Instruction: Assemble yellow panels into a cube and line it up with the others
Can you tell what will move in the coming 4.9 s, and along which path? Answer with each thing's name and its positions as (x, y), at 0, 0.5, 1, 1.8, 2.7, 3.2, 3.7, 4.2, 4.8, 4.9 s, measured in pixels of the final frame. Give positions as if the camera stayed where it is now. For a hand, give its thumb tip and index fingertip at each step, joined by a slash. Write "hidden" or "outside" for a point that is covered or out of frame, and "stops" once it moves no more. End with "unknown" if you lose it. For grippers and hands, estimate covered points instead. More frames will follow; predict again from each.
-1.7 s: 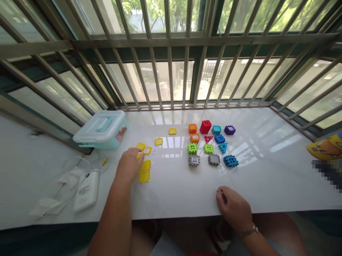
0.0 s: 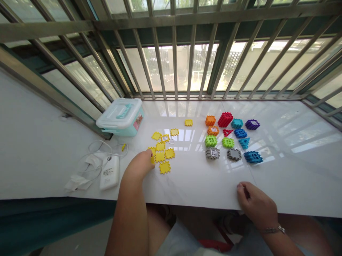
yellow square panel: (153, 161) (180, 159) (184, 163) stops
yellow square panel: (169, 154) (170, 153) (171, 153) (177, 155) (184, 162) stops
left hand: (152, 165)/(152, 159) (175, 160)/(180, 160) (171, 161)/(171, 152) (179, 160)/(177, 152) (184, 167)/(183, 159) (183, 167)/(181, 159) (184, 168)/(182, 159) (183, 168)/(182, 160) (180, 170)/(179, 159) (179, 169)/(179, 159)

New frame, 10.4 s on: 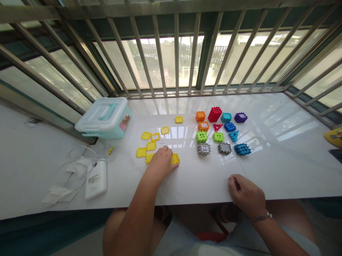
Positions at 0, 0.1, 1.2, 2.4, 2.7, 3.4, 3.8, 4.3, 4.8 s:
yellow square panel: (175, 160) (175, 160) (176, 160) (179, 119) stops
yellow square panel: (175, 159) (175, 159) (176, 159) (179, 118) stops
yellow square panel: hidden hidden hidden (156, 167) (156, 167) (156, 167) (157, 166) (171, 157) (169, 156)
yellow square panel: (149, 159) (149, 159) (149, 159) (149, 159) (149, 159) (149, 159) (150, 158) (163, 147) (161, 148)
yellow square panel: (141, 152) (141, 152) (141, 152) hidden hidden hidden (142, 152) (153, 141) (152, 143)
yellow square panel: (151, 146) (151, 146) (151, 146) (151, 146) (151, 146) (151, 146) (151, 146) (160, 135) hidden
left hand: (176, 164)/(172, 157) (177, 164)/(172, 157) (176, 163)/(174, 158) (181, 123)/(177, 117) (181, 123)/(178, 117) (166, 123)/(160, 115) (158, 169)/(142, 152) (166, 150)/(159, 141) (165, 131)/(170, 127)

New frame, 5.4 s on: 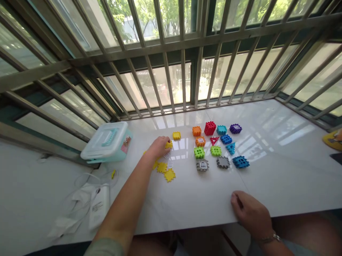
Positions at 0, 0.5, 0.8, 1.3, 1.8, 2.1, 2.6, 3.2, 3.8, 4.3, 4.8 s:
yellow square panel: (168, 145) (167, 175) (166, 176) (177, 181) (180, 182) stops
yellow square panel: (170, 175) (170, 175) (168, 178) (179, 184) (181, 185) stops
left hand: (169, 148)/(170, 144) (167, 180)/(167, 171) (168, 179)/(167, 170) (181, 186)/(178, 177) (179, 187)/(183, 176) (180, 191)/(184, 176) (181, 188)/(182, 175) (183, 188)/(183, 176) stops

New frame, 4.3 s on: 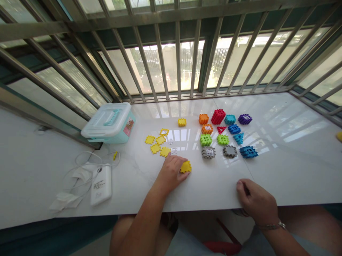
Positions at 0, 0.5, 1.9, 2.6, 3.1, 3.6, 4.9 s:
yellow panel with white window: (164, 132) (164, 132) (164, 132) (164, 132) (164, 132) (167, 131) (164, 160)
left hand: (187, 172)/(188, 162) (187, 172)/(188, 163) (187, 173)/(186, 170) (189, 174)/(186, 170) (170, 141)/(169, 138) (167, 134)/(166, 132) (164, 160)/(165, 153)

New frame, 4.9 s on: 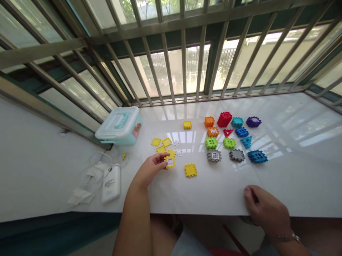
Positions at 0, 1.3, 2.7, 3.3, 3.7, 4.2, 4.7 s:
yellow panel with white window: (169, 162) (176, 166) (152, 160) stops
left hand: (170, 162)/(170, 155) (176, 167)/(175, 158) (190, 180)/(190, 163) (190, 176)/(191, 165) (191, 177)/(191, 165) (191, 177)/(192, 166) (188, 174)/(191, 165)

